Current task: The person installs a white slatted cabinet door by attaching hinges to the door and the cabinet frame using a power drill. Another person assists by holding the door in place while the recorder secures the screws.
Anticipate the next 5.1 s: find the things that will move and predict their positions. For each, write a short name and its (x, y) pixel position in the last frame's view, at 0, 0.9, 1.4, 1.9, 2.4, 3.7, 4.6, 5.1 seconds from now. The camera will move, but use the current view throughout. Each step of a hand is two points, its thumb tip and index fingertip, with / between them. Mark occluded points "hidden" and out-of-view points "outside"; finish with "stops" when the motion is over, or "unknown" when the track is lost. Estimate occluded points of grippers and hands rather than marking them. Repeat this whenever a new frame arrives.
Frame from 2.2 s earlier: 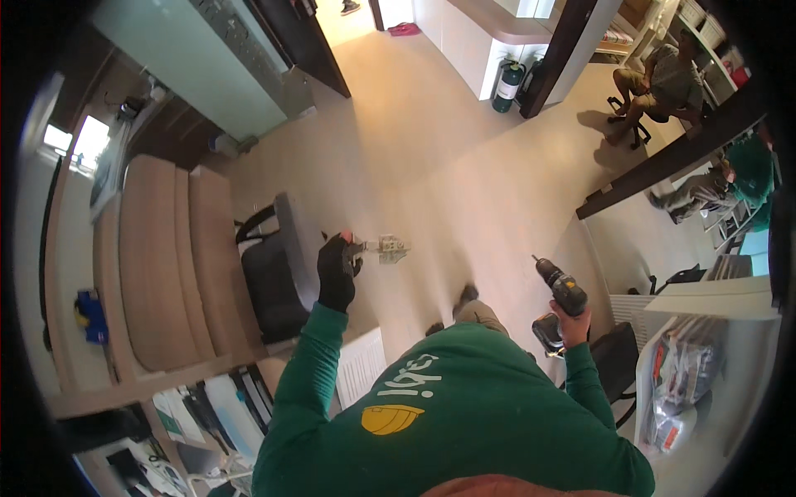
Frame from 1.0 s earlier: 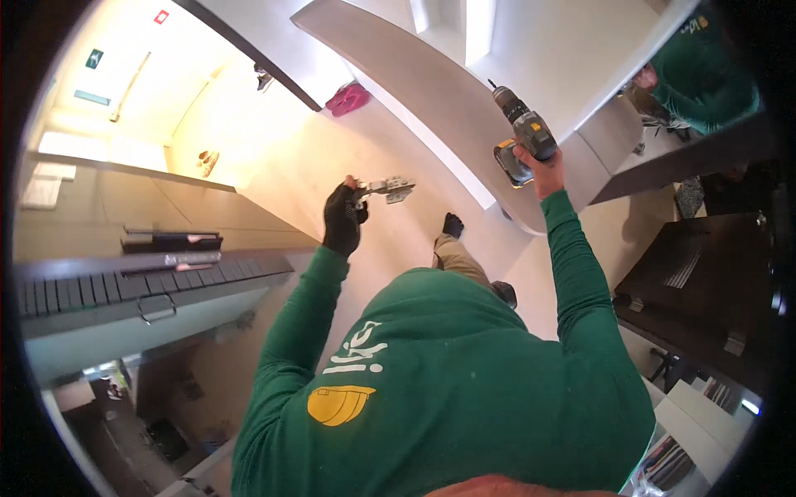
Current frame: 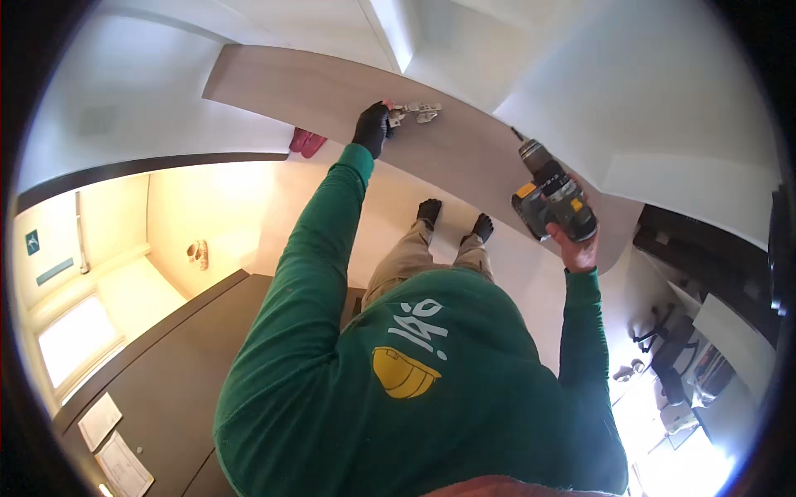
grey and yellow cordless drill: (561, 201) (375, 62) (377, 65) (362, 67) stops
metal cabinet hinge: (413, 113) (323, 75) (321, 73) (320, 88) stops
white slatted cabinet door: hidden hidden hidden hidden hidden (640, 336) (628, 334) (617, 309)
left hand: (389, 102)/(394, 108) (318, 89)/(330, 92) (323, 88)/(332, 96) (306, 110)/(304, 109) (290, 83)/(290, 73) (482, 271)/(477, 265) (590, 284)/(569, 291) (530, 246)/(520, 263)
right hand: (546, 228)/(565, 184) (375, 93)/(379, 46) (381, 96)/(387, 53) (429, 120)/(446, 76) (541, 335)/(545, 330) (645, 375)/(647, 373) (661, 359)/(649, 361) (657, 319)/(646, 323)

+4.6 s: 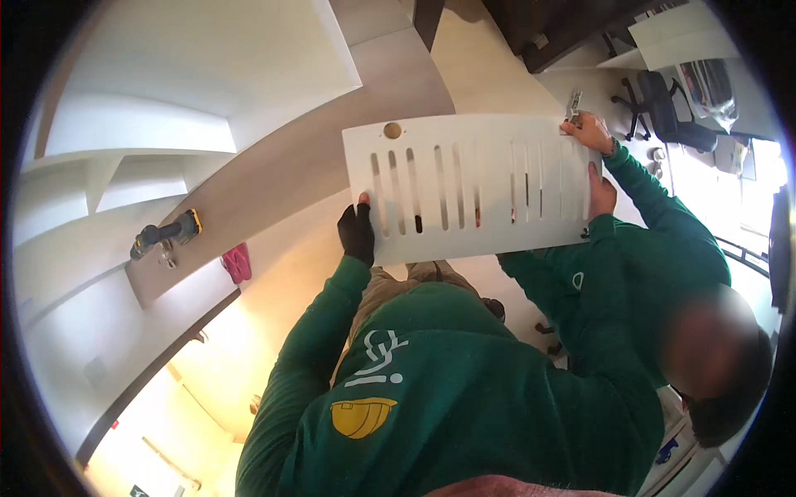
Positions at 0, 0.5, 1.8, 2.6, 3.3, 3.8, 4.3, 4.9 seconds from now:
grey and yellow cordless drill: (159, 235) (159, 235) (159, 235) (159, 235) (166, 229) (167, 218) (149, 231) (149, 231)
metal cabinet hinge: (167, 255) (167, 255) (167, 255) (167, 255) (167, 255) (165, 236) (159, 258) (170, 258)
white slatted cabinet door: (473, 186) (394, 188) (373, 159) (318, 178) stops
left hand: (363, 196)/(370, 215) (290, 224)/(305, 237) (292, 220)/(300, 228) (166, 244)/(168, 247) (168, 255)/(171, 257) (170, 237)/(167, 242) (157, 257)/(163, 251) (176, 259)/(178, 259)
right hand: (592, 162)/(590, 177) (517, 137)/(524, 152) (471, 70)/(453, 46) (184, 231)/(171, 194) (167, 249)/(175, 228) (180, 228)/(189, 207) (193, 225)/(193, 206) (174, 249)/(177, 247)

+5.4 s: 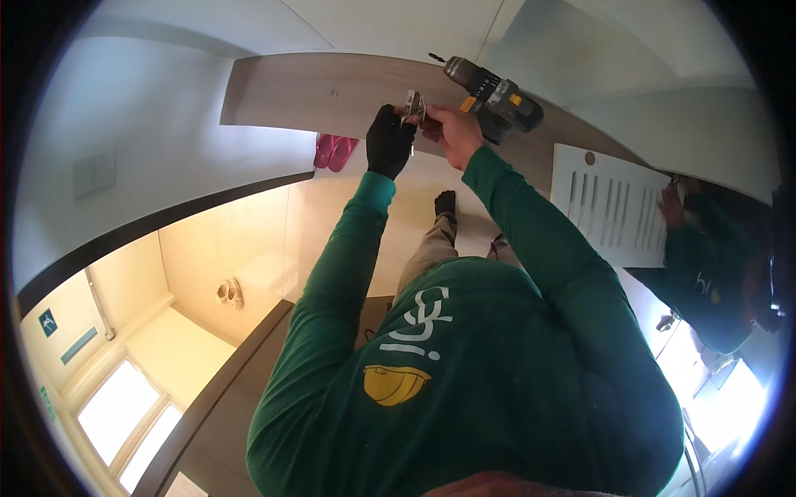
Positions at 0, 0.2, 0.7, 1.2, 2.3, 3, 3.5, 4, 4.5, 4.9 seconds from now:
metal cabinet hinge: (413, 109) (409, 102) (403, 92) (409, 112) (491, 182) (582, 134) (578, 147) (584, 148) stops
left hand: (415, 118)/(404, 114) (416, 114)/(400, 112) (408, 101)/(394, 98) (400, 100)/(418, 93) (481, 207)/(483, 183) (576, 149)/(572, 122) (569, 158)/(565, 135) (569, 162)/(568, 150) (565, 161)/(555, 152) (562, 174)/(563, 158)
right hand: (430, 107)/(422, 108) (426, 103)/(418, 105) (420, 92)/(416, 89) (411, 89)/(411, 86) (493, 186)/(491, 189) (582, 139)/(578, 124) (581, 152)/(578, 139) (582, 172)/(584, 163) stops

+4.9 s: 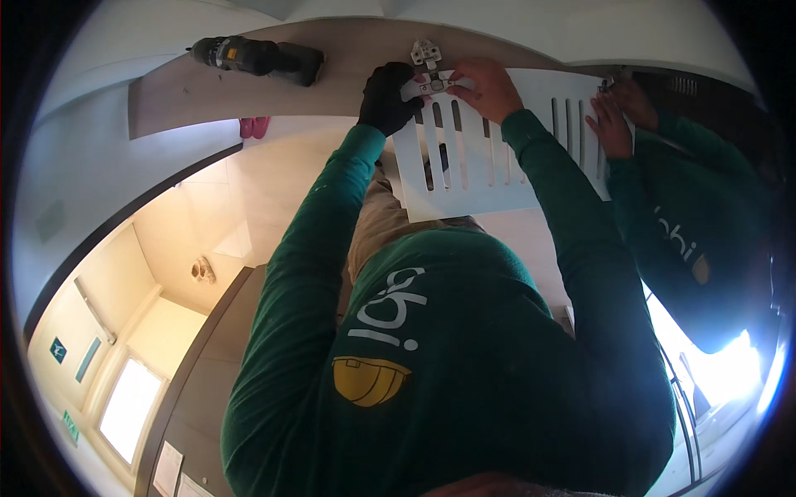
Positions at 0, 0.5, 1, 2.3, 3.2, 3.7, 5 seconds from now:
grey and yellow cordless drill: (249, 56) (249, 56) (249, 56) (390, 121) (527, 171) (534, 166) (491, 130)
left hand: (423, 99)/(417, 79) (425, 97)/(421, 81) (330, 127)/(318, 117) (315, 99)/(326, 92) (428, 115)/(444, 119) (434, 112)/(449, 117) (465, 113)/(462, 104)
right hand: (452, 89)/(457, 79) (456, 90)/(462, 81) (437, 98)/(447, 55) (402, 138)/(399, 115) (535, 187)/(519, 172) (537, 182)/(522, 167) (496, 156)/(500, 108)

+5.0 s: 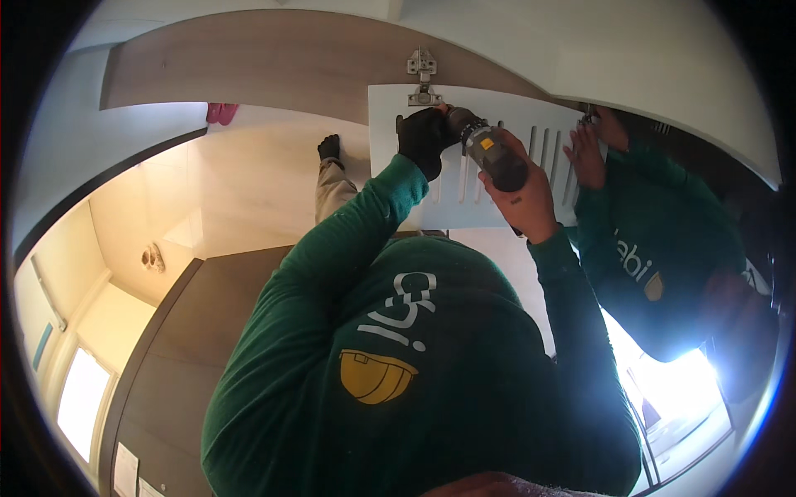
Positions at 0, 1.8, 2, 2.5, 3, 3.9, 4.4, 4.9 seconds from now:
grey and yellow cordless drill: (493, 154) (494, 102) (494, 104) (495, 102) (493, 103) (537, 165) (519, 176) (520, 156)
white slatted cabinet door: (470, 162) (470, 162) (470, 162) (470, 162) (470, 162) (476, 151) (461, 148) (440, 134)
left hand: (454, 129)/(452, 119) (438, 111)/(436, 95) (445, 106)/(442, 89) (441, 107)/(442, 93) (438, 104)/(437, 96) (375, 100)/(376, 92) (377, 125)/(375, 122) (395, 130)/(395, 128)
right hand: (486, 177)/(498, 132) (484, 134)/(496, 124) (482, 134)/(494, 127) (484, 133)/(494, 119) (482, 136)/(494, 119) (515, 181)/(517, 173) (498, 192)/(503, 182) (508, 189)/(513, 180)

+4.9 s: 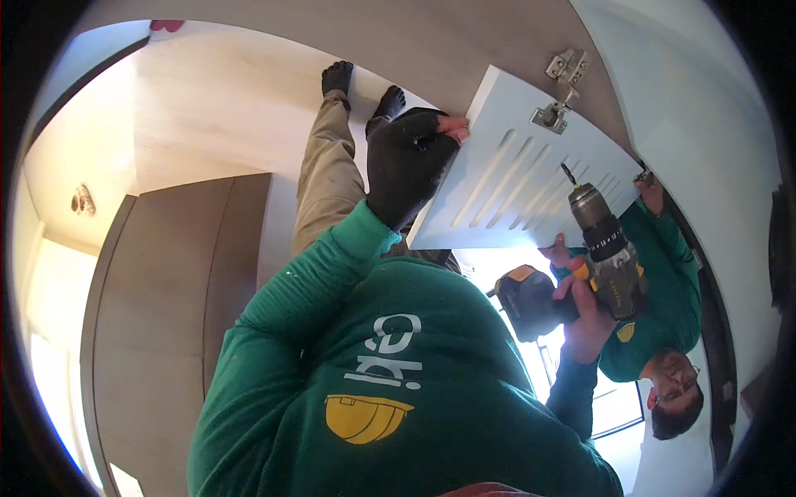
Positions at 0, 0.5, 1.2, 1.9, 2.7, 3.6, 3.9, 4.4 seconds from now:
grey and yellow cordless drill: (609, 267) (605, 280) (604, 287) (611, 313) (618, 318) (618, 298) (599, 268) (591, 221)
white slatted cabinet door: (529, 176) (531, 174) (531, 179) (548, 191) stops
left hand: (462, 137)/(459, 128) (464, 161)/(464, 147) (464, 163)/(464, 150) (518, 188)/(523, 176) (581, 241)/(575, 234) (574, 241)/(563, 226) (553, 185)/(555, 173) (532, 137)/(539, 121)
right hand: (575, 284)/(579, 265) (563, 301)/(571, 279) (567, 299)/(572, 276) (576, 340)/(590, 291) (591, 336)/(610, 311) (590, 316)/(604, 291) (568, 288)/(596, 253) (569, 244)/(610, 197)

